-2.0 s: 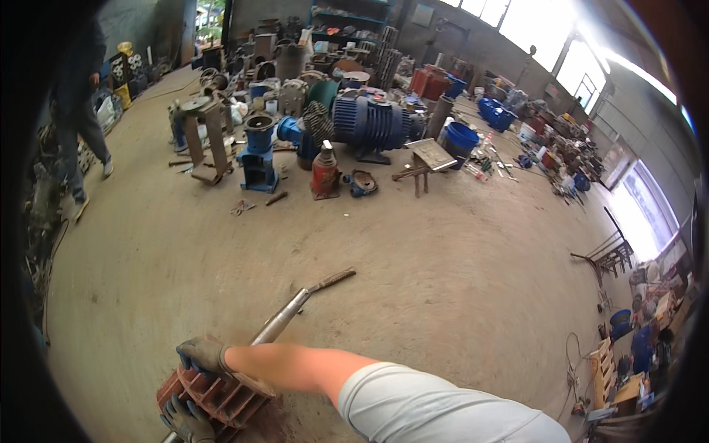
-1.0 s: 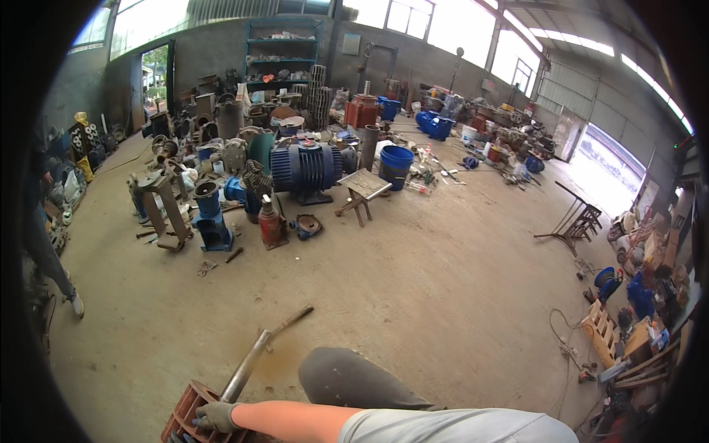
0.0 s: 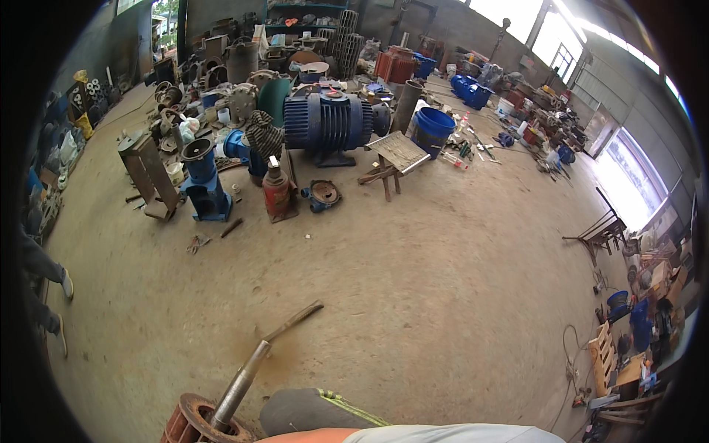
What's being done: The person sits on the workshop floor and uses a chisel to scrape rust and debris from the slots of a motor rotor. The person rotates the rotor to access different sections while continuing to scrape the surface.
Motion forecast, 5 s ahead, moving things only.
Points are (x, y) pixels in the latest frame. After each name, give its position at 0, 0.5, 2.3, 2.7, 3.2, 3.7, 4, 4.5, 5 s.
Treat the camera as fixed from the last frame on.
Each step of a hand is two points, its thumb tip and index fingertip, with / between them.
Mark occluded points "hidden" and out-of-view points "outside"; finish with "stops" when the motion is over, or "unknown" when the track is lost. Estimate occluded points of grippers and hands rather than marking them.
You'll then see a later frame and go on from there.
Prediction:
rusty red slotted rotor with steel shaft: (199, 429) (197, 431) (241, 376) (217, 403) (209, 434) outside (207, 442) stops
left hand: outside outside outside/(167, 438) outside/(166, 441) outside outside outside outside outside
right hand: outside outside (460, 417)/(459, 414) (447, 429)/(448, 428) (447, 431)/(449, 431) (445, 428)/(449, 429) (446, 425)/(450, 427) (451, 415)/(457, 418) (479, 357)/(480, 366)

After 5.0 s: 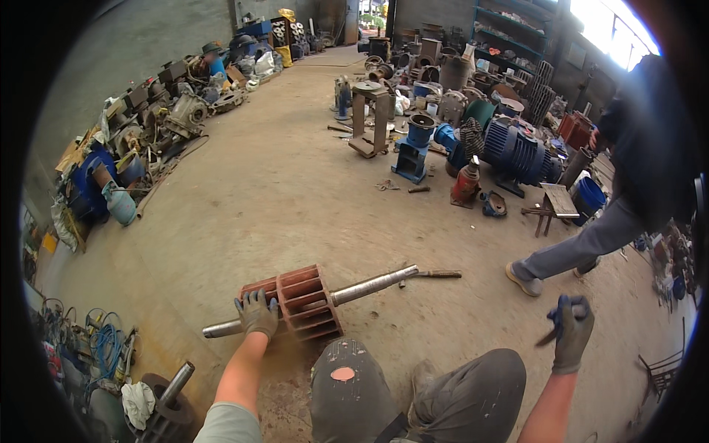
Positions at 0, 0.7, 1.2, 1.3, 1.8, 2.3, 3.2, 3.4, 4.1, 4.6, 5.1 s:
rusty red slotted rotor with steel shaft: (290, 306) (292, 311) (290, 317) (291, 317) (292, 311) (291, 309) (291, 310) (290, 312) (291, 322) (290, 317) (288, 314)
flat steel chisel: (553, 332) (322, 272) (289, 273) (282, 276) (301, 271) (322, 266) (308, 279) (308, 292) hidden hidden (303, 297)
left hand: (274, 301)/(261, 290) (279, 298)/(259, 291) (280, 302)/(262, 294) (281, 302)/(263, 294) (284, 290)/(270, 291) (278, 290)/(269, 299) (276, 296)/(270, 305) (276, 299)/(270, 307) (259, 320)/(255, 324) (270, 310)/(266, 313) (275, 301)/(269, 310)
right hand: (563, 299)/(559, 315) (302, 279)/(314, 280) (274, 282)/(283, 284) (268, 286)/(275, 287) (300, 248)/(307, 259) (319, 217)/(325, 233) (301, 245)/(305, 267) (296, 254)/(306, 274) (286, 288)/(287, 296) (298, 284)/(297, 293) (290, 256)/(289, 277)

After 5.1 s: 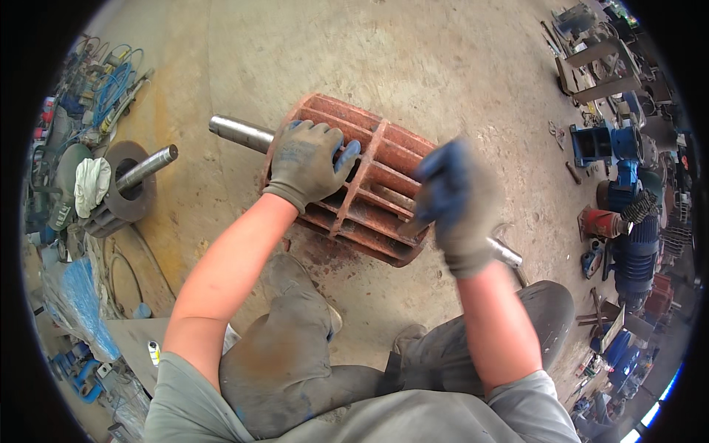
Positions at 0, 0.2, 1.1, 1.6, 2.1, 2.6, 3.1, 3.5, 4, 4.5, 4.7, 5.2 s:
rusty red slotted rotor with steel shaft: (356, 179) (356, 180) (357, 183) (354, 184) (353, 186) (352, 183) (354, 185) (355, 181) (355, 182) (358, 179) (363, 171) (369, 162)
flat steel chisel: (421, 220) (436, 211) (431, 231) (418, 232) (412, 240) (366, 223) (358, 219) (378, 224) (359, 212) (382, 229) (382, 205) (394, 170)
left hand: (351, 146)/(331, 151) (349, 150)/(330, 155) (344, 160)/(326, 162) (347, 157)/(327, 161) (354, 155)/(334, 158) (358, 150)/(336, 152) (353, 156)/(334, 160) (357, 149)/(336, 154) (354, 153)/(334, 157) (361, 141)/(340, 144) (371, 125)/(349, 127) (379, 106)/(357, 111)
right hand: (468, 133)/(427, 161) (509, 145)/(460, 166) (501, 162)/(462, 189) (475, 164)/(439, 192) (463, 174)/(427, 200) (437, 193)/(397, 210) (427, 202)/(386, 217) (451, 209)/(410, 225) (417, 147)/(378, 184) (445, 217)/(411, 229) (451, 226)/(412, 228) (460, 169)/(427, 181)

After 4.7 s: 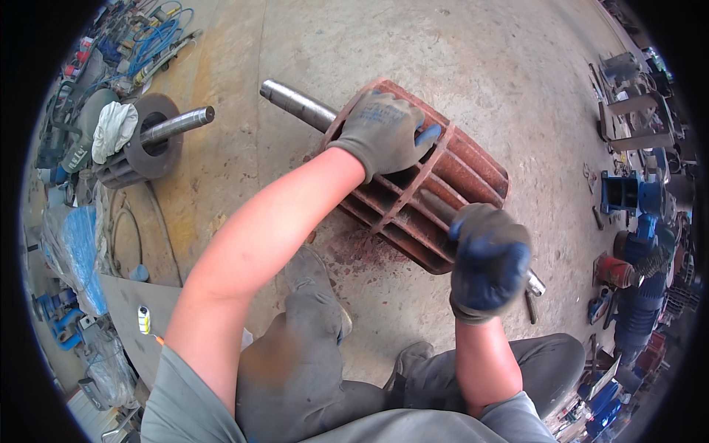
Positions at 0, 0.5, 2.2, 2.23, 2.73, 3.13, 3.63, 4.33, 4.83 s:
rusty red slotted rotor with steel shaft: (414, 177) (420, 169) (418, 170) (419, 170) (417, 171) (417, 172) (411, 178) (405, 177) (399, 177)
flat steel chisel: (449, 215) (463, 182) (445, 182) (440, 192) (455, 188) (461, 186) (430, 204) (389, 168) (390, 157)
left hand: (433, 131)/(407, 129) (443, 115)/(417, 115) (440, 119)/(415, 121) (440, 119)/(415, 121) (442, 121)/(415, 125) (435, 125)/(411, 127) (424, 135)/(405, 131) (340, 129)/(338, 133) (341, 127)/(346, 144)
right hand: (516, 249)/(473, 245) (529, 195)/(492, 200) (475, 171)/(463, 157) (469, 173)/(458, 157) (536, 188)/(477, 198) (537, 183)/(478, 188) (494, 199)/(451, 205) (449, 137)/(411, 158) (461, 153)/(418, 186)

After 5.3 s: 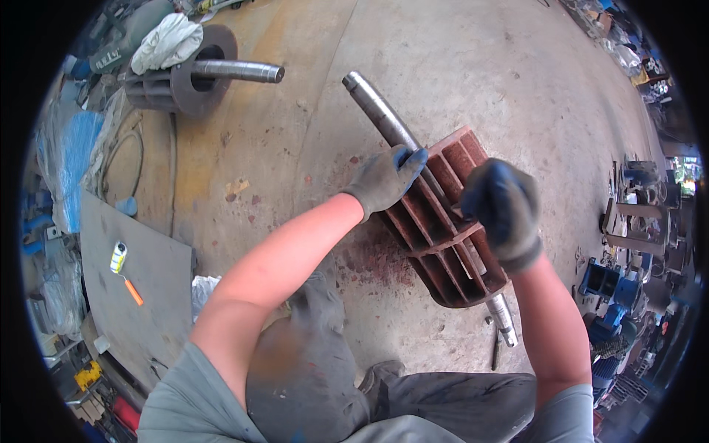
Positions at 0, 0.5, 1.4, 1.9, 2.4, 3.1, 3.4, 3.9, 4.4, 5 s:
flat steel chisel: (462, 209) (465, 214) (471, 218) (472, 222) (452, 179) (460, 172) (450, 172) (465, 183) (455, 212) (451, 211)
left hand: (428, 152)/(408, 167) (425, 152)/(408, 168) (421, 151)/(403, 168) (411, 151)/(401, 159) (409, 149)/(401, 156) (402, 153)/(399, 158) (399, 152)/(395, 161) (403, 155)/(398, 163) (416, 149)/(404, 167) (416, 149)/(403, 167)
right hand: (504, 169)/(471, 203) (520, 157)/(485, 187) (493, 165)/(466, 195) (531, 204)/(490, 213) (506, 175)/(469, 179) (523, 155)/(477, 175) (497, 139)/(463, 166) (467, 167)/(446, 178) (460, 228)/(460, 217) (449, 228)/(452, 219)

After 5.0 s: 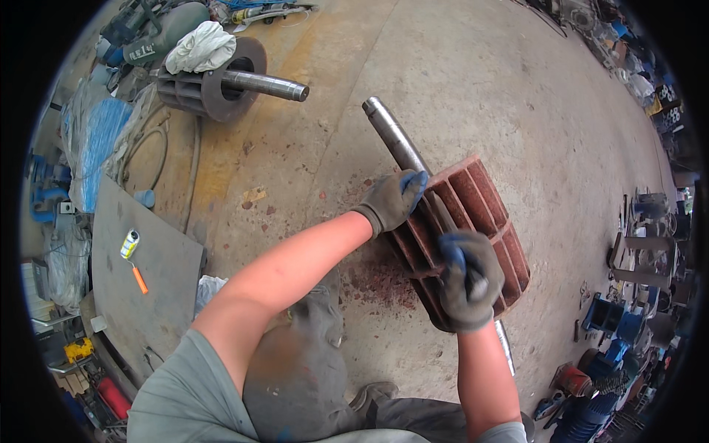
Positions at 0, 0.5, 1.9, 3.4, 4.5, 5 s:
flat steel chisel: (452, 234) (446, 230) (544, 349) (506, 335) (494, 342) (501, 315)
left hand: (425, 175)/(413, 192) (426, 175)/(414, 190) (401, 166)/(402, 171) (395, 196)/(398, 202) (397, 200)/(397, 206) (399, 198)/(397, 209)
right hand: (449, 250)/(452, 241) (433, 239)/(441, 234) (580, 388)/(567, 381) (502, 361)/(497, 363) (472, 353)/(480, 355) (514, 316)/(502, 328)

